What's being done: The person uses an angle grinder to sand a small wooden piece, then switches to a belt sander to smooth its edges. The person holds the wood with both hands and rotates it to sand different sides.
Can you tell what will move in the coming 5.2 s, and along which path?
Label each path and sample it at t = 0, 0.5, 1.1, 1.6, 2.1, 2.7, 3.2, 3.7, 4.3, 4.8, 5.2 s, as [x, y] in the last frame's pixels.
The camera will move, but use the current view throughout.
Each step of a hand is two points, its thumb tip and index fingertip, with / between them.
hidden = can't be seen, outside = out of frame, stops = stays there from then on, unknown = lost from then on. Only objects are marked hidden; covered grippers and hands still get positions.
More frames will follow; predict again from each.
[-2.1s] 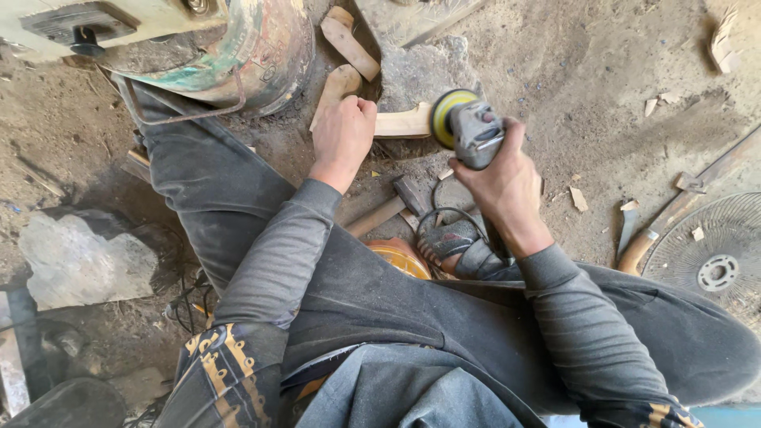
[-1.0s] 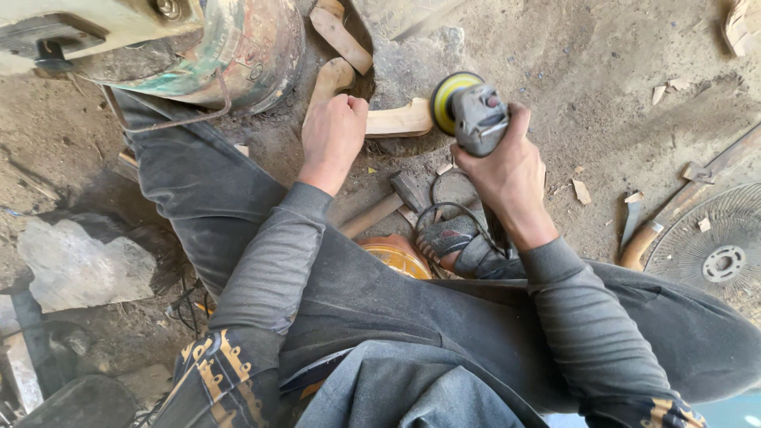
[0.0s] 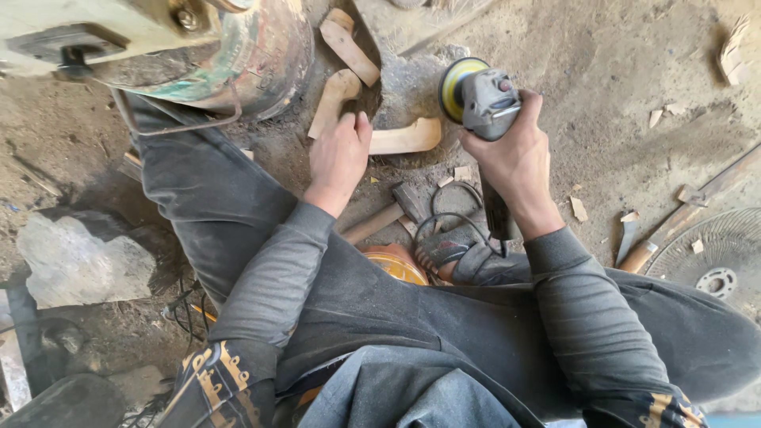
gray angle grinder with yellow disc: [490, 119] [638, 117] [648, 179] [574, 195] [600, 192] [564, 203] [504, 164] [435, 182] stops
pale curved wooden handle piece: [397, 140] [403, 162] [412, 173] [395, 151] [417, 140] [397, 137] [405, 158] [381, 176] [379, 178] [380, 176] [384, 171]
left hand: [367, 115]/[356, 131] [397, 168]/[408, 179] [386, 178]/[421, 169] [380, 146]/[406, 146] [410, 154]/[399, 108] [375, 154]/[369, 136] [378, 154]/[388, 150] [372, 156]/[385, 152] [371, 155]/[384, 153] [371, 155]/[382, 156] [373, 155]/[387, 150]
right hand: [467, 132]/[521, 90] [644, 96]/[710, 51] [725, 127]/[669, 110] [597, 163]/[585, 148] [661, 167]/[601, 153] [588, 178]/[561, 163] [480, 190]/[533, 151] [420, 209]/[466, 180] stops

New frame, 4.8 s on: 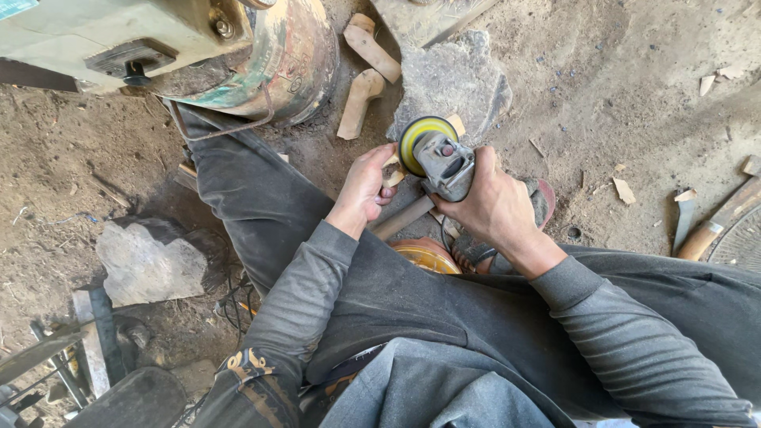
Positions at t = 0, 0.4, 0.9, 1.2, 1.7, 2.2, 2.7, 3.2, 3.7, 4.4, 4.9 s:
gray angle grinder with yellow disc: [447, 170] [449, 168] [466, 150] [444, 168] [507, 130] [494, 132] [444, 160] [489, 132] [453, 158] [440, 167] [441, 166]
pale curved wooden handle piece: [397, 166] [400, 161] [412, 152] [398, 163] [426, 143] [420, 146] [395, 160] [418, 144] [404, 155] [395, 165] [395, 163]
right hand: [433, 199]/[478, 163] [436, 196]/[482, 164] [454, 178]/[495, 145] [431, 195]/[477, 163] [484, 153]/[536, 128] [471, 156]/[524, 129] [432, 191]/[476, 156] [470, 159]/[520, 128] [440, 187]/[485, 155] [426, 193]/[473, 163] [426, 194]/[474, 162]

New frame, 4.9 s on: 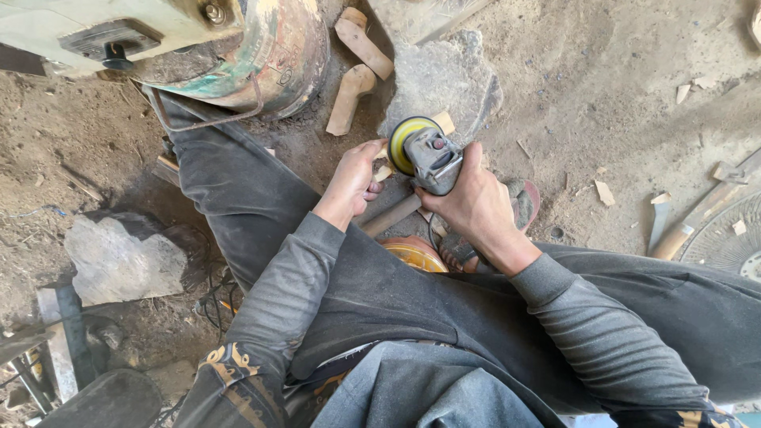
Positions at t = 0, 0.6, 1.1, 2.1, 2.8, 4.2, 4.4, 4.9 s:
gray angle grinder with yellow disc: [434, 164] [436, 165] [434, 166] [445, 160] [501, 123] [492, 124] [493, 121] [463, 138]
pale curved wooden handle piece: [385, 160] [385, 162] [385, 163] [393, 155] [416, 139] [417, 138] [420, 137] [405, 144]
left hand: [375, 144]/[389, 141] [373, 145]/[390, 143] [375, 145]/[389, 143] [376, 144]/[392, 143] [399, 171]/[390, 137] [385, 170]/[386, 137] stops
right hand: [419, 191]/[466, 161] [421, 194]/[467, 161] [420, 194]/[468, 162] [431, 189]/[476, 158] [473, 142]/[528, 119] [468, 148]/[520, 122] [468, 147]/[518, 122] [447, 168]/[493, 138]

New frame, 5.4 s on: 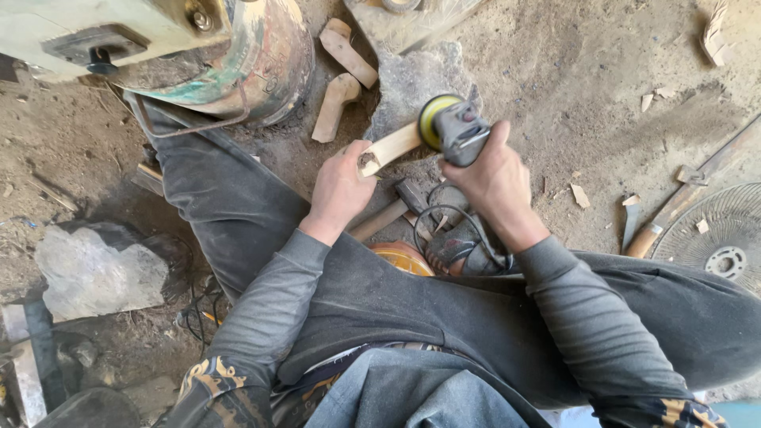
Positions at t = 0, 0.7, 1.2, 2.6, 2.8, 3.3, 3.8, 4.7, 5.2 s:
gray angle grinder with yellow disc: [463, 138] [462, 137] [445, 144] [518, 164] [530, 158] [571, 124] [594, 141] [522, 168] hidden
pale curved wooden handle piece: [398, 144] [399, 144] [390, 146] [399, 136] [403, 136] [394, 136] [364, 127] [376, 113] [388, 111]
left hand: [369, 174]/[368, 144] [368, 171]/[368, 143] [367, 171]/[365, 143] [376, 155]/[375, 131] [380, 161]/[370, 122] [383, 164]/[386, 143] [376, 171]/[362, 127] [382, 150]/[389, 134] [367, 158]/[359, 140]
right hand: [448, 163]/[492, 135] [444, 159]/[494, 135] [431, 168]/[476, 141] [512, 122]/[525, 113] [539, 114]/[531, 114] [588, 99]/[560, 97] [627, 145]/[583, 131] [484, 94]/[480, 108] [392, 58]/[394, 6]

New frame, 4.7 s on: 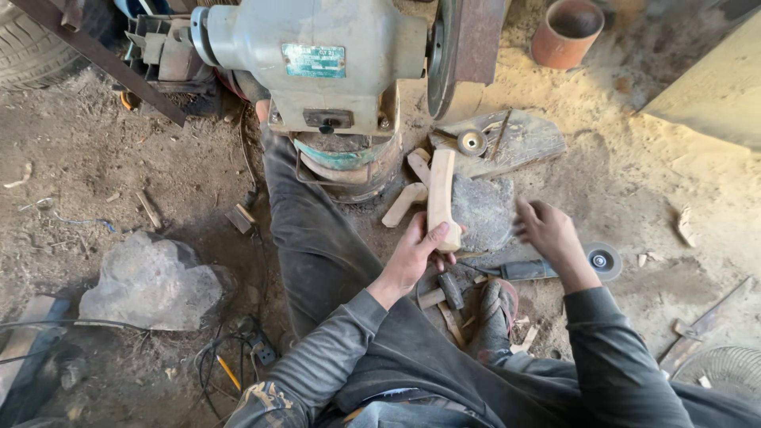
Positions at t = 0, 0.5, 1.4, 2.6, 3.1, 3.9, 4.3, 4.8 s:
pale curved wooden handle piece: [441, 200] [452, 197] [462, 178] [435, 164] [432, 163] [417, 169] [412, 165] [406, 164]
left hand: [443, 224]/[447, 217] [431, 227]/[423, 218] [288, 190]/[284, 210] [445, 199]/[458, 214] [444, 197]/[456, 210] [438, 199]/[448, 215] [431, 195]/[442, 210] [418, 177]/[431, 196]
right hand: [522, 204]/[519, 215] [461, 164]/[465, 136] [474, 134]/[454, 116] [441, 123]/[437, 111] [437, 116]/[431, 102] [420, 128]/[419, 109] [405, 124]/[401, 115] [396, 111]/[399, 97]

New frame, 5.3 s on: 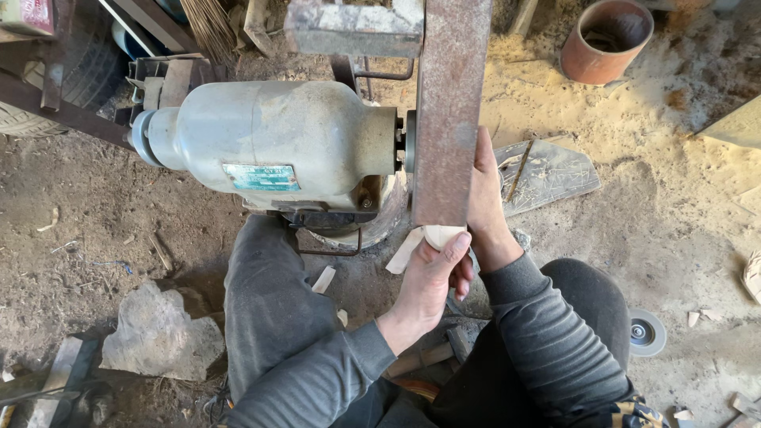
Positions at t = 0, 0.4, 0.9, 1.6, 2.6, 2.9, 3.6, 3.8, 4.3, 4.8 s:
pale curved wooden handle piece: [441, 234] [435, 229] [446, 229] [462, 230] [450, 236] [454, 246] [450, 249] [449, 249] [448, 243] [444, 237]
left hand: [461, 237]/[465, 255] [459, 222]/[462, 246] [454, 215]/[456, 241] [460, 219]/[458, 253] [484, 271]/[479, 297] [493, 284]/[490, 299] [487, 288]/[487, 303] [483, 283]/[481, 305] [474, 264]/[470, 293] [469, 241]/[465, 268]
right hand: [445, 154]/[452, 134] [441, 142]/[448, 123] [466, 127]/[467, 111] [466, 130]/[470, 117] [449, 175]/[449, 172] [448, 187]/[447, 182] [445, 188]/[442, 183] [447, 184]/[441, 166] [441, 176]/[447, 155] [444, 157]/[452, 141]

